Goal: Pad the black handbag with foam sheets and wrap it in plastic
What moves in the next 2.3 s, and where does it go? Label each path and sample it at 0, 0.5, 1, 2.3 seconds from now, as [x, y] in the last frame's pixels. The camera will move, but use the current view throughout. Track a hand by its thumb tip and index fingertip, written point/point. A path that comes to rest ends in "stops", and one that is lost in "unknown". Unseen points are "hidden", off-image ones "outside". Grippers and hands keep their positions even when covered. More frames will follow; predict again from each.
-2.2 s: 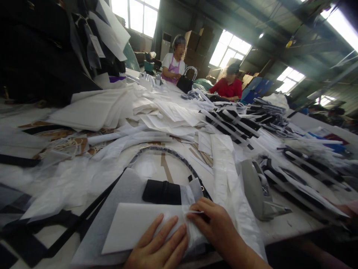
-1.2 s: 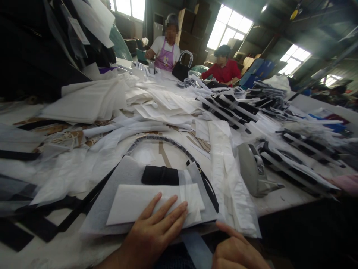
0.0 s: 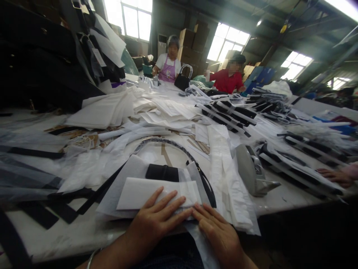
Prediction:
left hand: [178, 218]/[192, 210] [176, 219]/[189, 214] [177, 219]/[189, 213] [184, 209]/[189, 202]
right hand: [202, 228]/[194, 223] [210, 246]/[200, 248] [212, 229]/[198, 226] [188, 184]/[190, 174]

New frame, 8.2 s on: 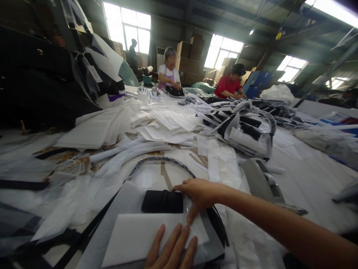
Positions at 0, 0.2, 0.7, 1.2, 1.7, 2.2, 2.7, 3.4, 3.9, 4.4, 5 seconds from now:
black handbag padded with white foam sheets: [158, 224] [156, 225] [159, 230] [155, 227] [156, 222] [156, 223] [157, 219] hidden hidden [158, 187] [144, 175]
clear plastic strip: [194, 224] [193, 228] [207, 242] [207, 242] [191, 231] [186, 226] [192, 227] hidden hidden [180, 170] [159, 158]
left hand: [193, 261]/[197, 240] [187, 258]/[196, 239] [179, 259]/[197, 242] [183, 255]/[200, 237] [176, 267]/[185, 239] [112, 268]/[133, 241] [115, 268]/[133, 240] unknown
right hand: [190, 221]/[172, 187] [184, 211]/[174, 189] [228, 229]/[215, 211] [239, 215]/[226, 205] [203, 251]/[190, 237] [203, 240]/[189, 227] outside [235, 238]/[215, 226] [248, 198]/[234, 192] unknown

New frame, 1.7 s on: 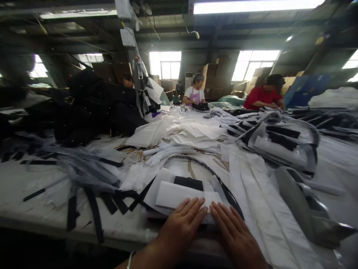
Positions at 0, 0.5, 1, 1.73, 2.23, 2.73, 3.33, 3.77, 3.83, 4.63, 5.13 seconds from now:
black handbag padded with white foam sheets: [186, 194] [186, 195] [186, 192] hidden hidden [187, 172] [178, 162] stops
clear plastic strip: [211, 200] [208, 197] [211, 196] hidden hidden [203, 160] [189, 151] stops
clear plastic strip: hidden hidden hidden hidden hidden hidden [187, 192] [187, 192] [187, 192] [197, 192] [190, 187]
left hand: [200, 224]/[207, 207] [160, 210]/[172, 200] [162, 211]/[172, 198] unknown
right hand: [222, 227]/[210, 210] [222, 219]/[210, 203] [180, 239]/[182, 232] [251, 221]/[232, 208] [271, 197]/[256, 191] unknown

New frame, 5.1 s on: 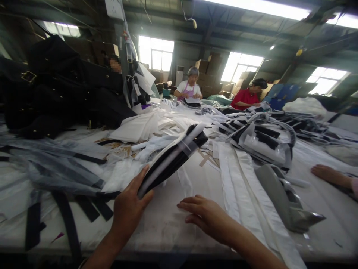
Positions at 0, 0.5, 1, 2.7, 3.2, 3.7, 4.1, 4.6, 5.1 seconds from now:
black handbag padded with white foam sheets: [172, 157] [173, 156] [172, 156] hidden hidden [196, 195] [199, 195] stops
clear plastic strip: [185, 146] [186, 146] [187, 145] [230, 202] stops
clear plastic strip: [186, 187] [187, 201] [186, 217] hidden [187, 160] [182, 163] [179, 166] [178, 167] [175, 158]
right hand: [185, 219]/[177, 205] [207, 223]/[197, 226] [173, 206]/[175, 185] unknown

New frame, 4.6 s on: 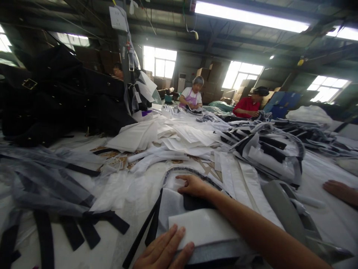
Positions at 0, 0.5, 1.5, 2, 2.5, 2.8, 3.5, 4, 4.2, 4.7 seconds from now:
black handbag padded with white foam sheets: [201, 220] [201, 222] [199, 227] [197, 223] [199, 226] [203, 227] [207, 233] [209, 234] [209, 234] [208, 230]
clear plastic strip: [177, 182] [174, 175] [181, 175] [175, 186] [178, 177] [175, 202] [179, 249] [183, 245] [183, 245] [185, 266]
right hand: [180, 193]/[176, 178] [177, 174]/[175, 164] [176, 178]/[175, 179] [174, 204]/[173, 197] [171, 176]/[171, 177] [174, 218]/[169, 215] outside/[179, 266] outside outside outside

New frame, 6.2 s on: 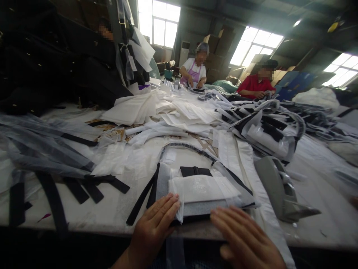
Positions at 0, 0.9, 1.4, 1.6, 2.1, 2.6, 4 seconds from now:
black handbag padded with white foam sheets: [200, 187] [199, 191] [202, 195] [202, 195] [204, 196] [204, 196] [200, 194]
clear plastic strip: [176, 196] [177, 190] [178, 198] [180, 197] [179, 198] [179, 203] [180, 209]
left hand: [178, 222]/[180, 205] [182, 224]/[187, 213] [179, 225]/[190, 214] [181, 229]/[191, 216] [180, 229]/[193, 216] [179, 227]/[193, 214] [180, 231]/[188, 218]

